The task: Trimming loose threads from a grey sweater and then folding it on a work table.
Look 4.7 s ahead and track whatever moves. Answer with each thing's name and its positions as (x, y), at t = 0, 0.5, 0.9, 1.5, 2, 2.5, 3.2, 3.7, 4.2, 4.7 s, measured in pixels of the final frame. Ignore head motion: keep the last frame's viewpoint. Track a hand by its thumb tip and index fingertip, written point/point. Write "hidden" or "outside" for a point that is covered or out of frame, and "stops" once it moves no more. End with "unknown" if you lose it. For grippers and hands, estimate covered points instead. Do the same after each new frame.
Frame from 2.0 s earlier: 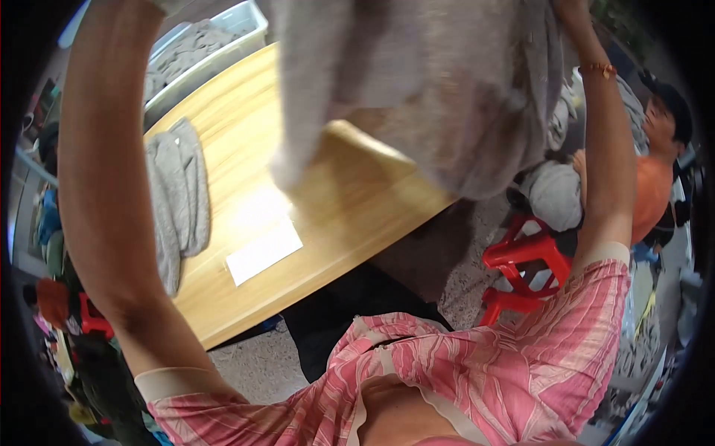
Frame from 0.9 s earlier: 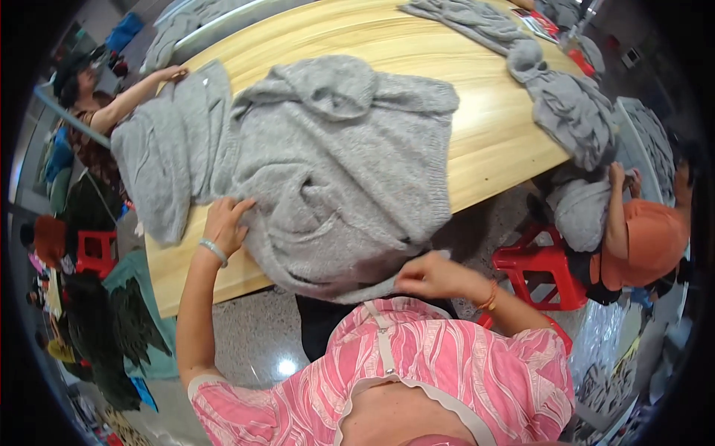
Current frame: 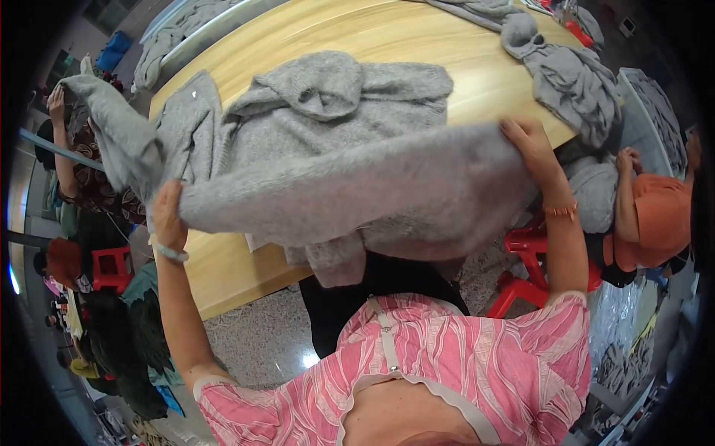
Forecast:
grey knit button-up sweater: (346, 167) (341, 163) (342, 154) (343, 154) (340, 149) (342, 125) (364, 133) (362, 160) (362, 170) (349, 174)
left hand: (175, 183)/(184, 184) (251, 137)/(248, 117) (243, 131)/(235, 114) (231, 138)/(227, 130) (225, 134)/(226, 133) (335, 90)/(302, 63) (193, 141)/(199, 123) (284, 230)/(282, 216) (285, 216)/(273, 206) (277, 226)/(276, 219)
right hand: (496, 125)/(493, 137) (352, 118)/(343, 104) (332, 87)/(335, 85) (363, 45)/(364, 45) (395, 79)/(395, 77) (390, 13)/(384, 9) (445, 26)/(445, 19) (469, 142)/(460, 126) (357, 180)/(346, 175) (296, 221)/(291, 216)

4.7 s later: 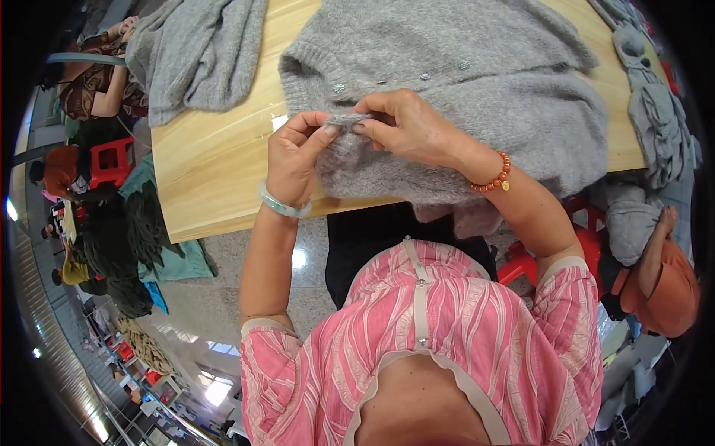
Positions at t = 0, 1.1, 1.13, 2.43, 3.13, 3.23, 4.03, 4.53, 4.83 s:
grey knit button-up sweater: (452, 89) (465, 82) (464, 83) (468, 86) (483, 62) (486, 57) (506, 62) stops
left hand: (332, 129)/(332, 119) (355, 151)/(350, 141) (356, 154)/(353, 144) (346, 153)/(346, 144) (352, 72)/(331, 83) (359, 70)/(338, 81) (352, 92)/(356, 94) (361, 98)/(367, 101) (368, 109)/(366, 108)
right hand: (362, 128)/(353, 119) (377, 140)/(365, 124) (381, 142)/(368, 125) (378, 168)/(372, 151) (366, 166)/(361, 150) (373, 158)/(369, 140) (384, 114)/(380, 91) (385, 110)/(382, 89) (386, 106)/(380, 88)

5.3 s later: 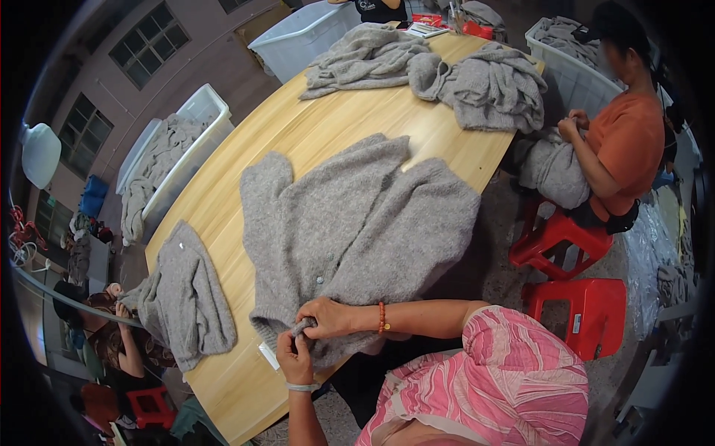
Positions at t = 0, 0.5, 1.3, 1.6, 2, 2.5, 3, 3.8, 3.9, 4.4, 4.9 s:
grey knit button-up sweater: (352, 245) (350, 247) (345, 267) (340, 280) (340, 288) (339, 286) (341, 285) (341, 276) (343, 275) (345, 276) (342, 268)
left hand: (301, 336)/(300, 335) (303, 342)/(297, 333) (303, 345)/(301, 342) (303, 341)/(305, 338) (313, 353)/(311, 348) (306, 350)/(306, 347) (306, 349)/(307, 345) (303, 344)/(301, 338) (302, 343)/(301, 338) (300, 342)/(296, 337) (298, 340)/(295, 337)
right hand: (308, 332)/(302, 321) (311, 338)/(305, 327) (316, 345)/(311, 334) (314, 342)/(310, 332) (319, 348)/(311, 340) (317, 348)/(310, 339) (317, 346)/(312, 337) (315, 337)/(312, 333) (315, 337)/(313, 333) (311, 335)/(310, 333) (312, 335)/(309, 328)

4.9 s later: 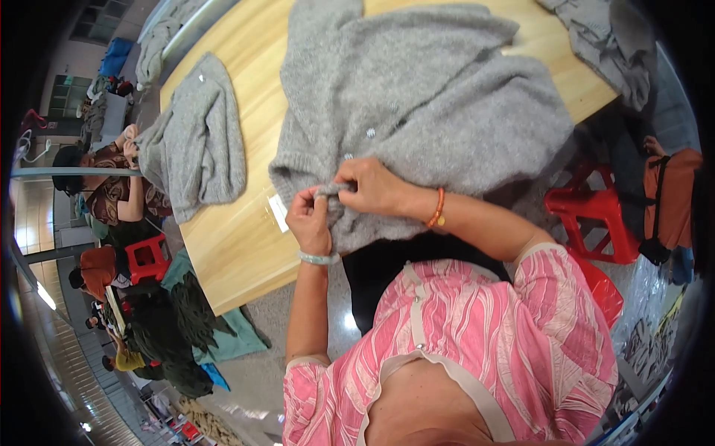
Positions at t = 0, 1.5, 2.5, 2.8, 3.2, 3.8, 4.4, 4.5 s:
grey knit button-up sweater: (408, 117) (403, 137) (415, 106) (413, 102) (415, 122) (398, 138) (395, 147) (394, 148)
left hand: (323, 192)/(321, 187) (325, 197)/(319, 191) (326, 187)/(320, 186) (326, 186)/(319, 185) (331, 206)/(326, 204) (333, 195)/(330, 192) (330, 208)/(325, 207) (332, 210)/(329, 209)
right hand: (345, 189)/(342, 180) (337, 194)/(338, 191) (343, 195)/(344, 180) (345, 195)/(345, 180) (350, 211)/(351, 200) (356, 200)/(364, 194) (348, 206)/(368, 201) (348, 206)/(368, 201)

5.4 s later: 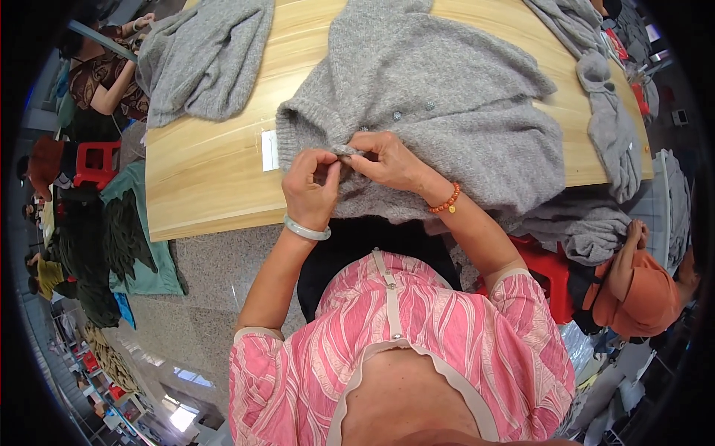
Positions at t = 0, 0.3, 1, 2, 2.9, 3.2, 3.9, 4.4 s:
grey knit button-up sweater: (427, 115) (445, 107) (464, 99) (431, 120) (421, 119) stops
left hand: (336, 163)/(332, 158) (335, 160)/(331, 157) (337, 152)/(334, 146) (340, 168)/(333, 162) (287, 152)/(285, 149) (288, 147)/(285, 143) (338, 160)/(334, 152) (334, 165)/(327, 163)
right hand: (348, 162)/(359, 161) (352, 158)/(352, 157) (362, 144)/(355, 137) (354, 156)/(355, 162) (410, 137)/(412, 133) (363, 123)/(365, 120) (349, 140)/(352, 149) (345, 141)/(348, 151)

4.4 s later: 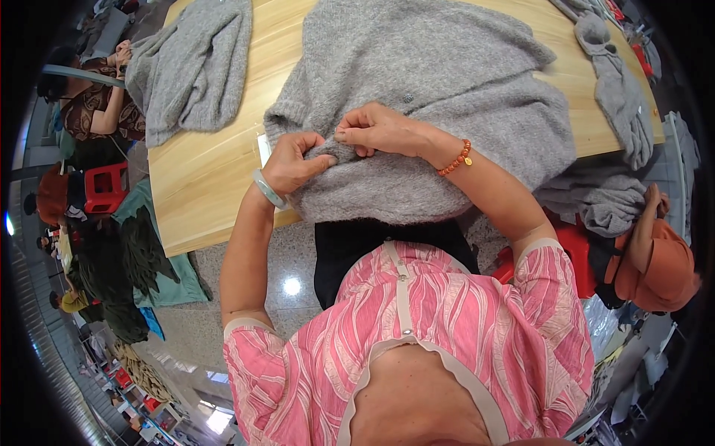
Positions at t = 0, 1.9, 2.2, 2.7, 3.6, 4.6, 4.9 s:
grey knit button-up sweater: (419, 103) (448, 78) (453, 76) (450, 80) (426, 89) (427, 101) (428, 103)
left hand: (331, 160)/(324, 159) (333, 112)/(329, 116) (331, 105)/(333, 108) (330, 110)/(336, 108) (326, 131)/(328, 128) (329, 135)/(332, 133) (333, 137)/(334, 135)
right hand: (336, 136)/(342, 145) (351, 124)/(348, 114) (349, 121)/(348, 109) (349, 121)/(342, 106) (347, 136)/(344, 127) (357, 135)/(351, 128) (356, 139)/(355, 139)

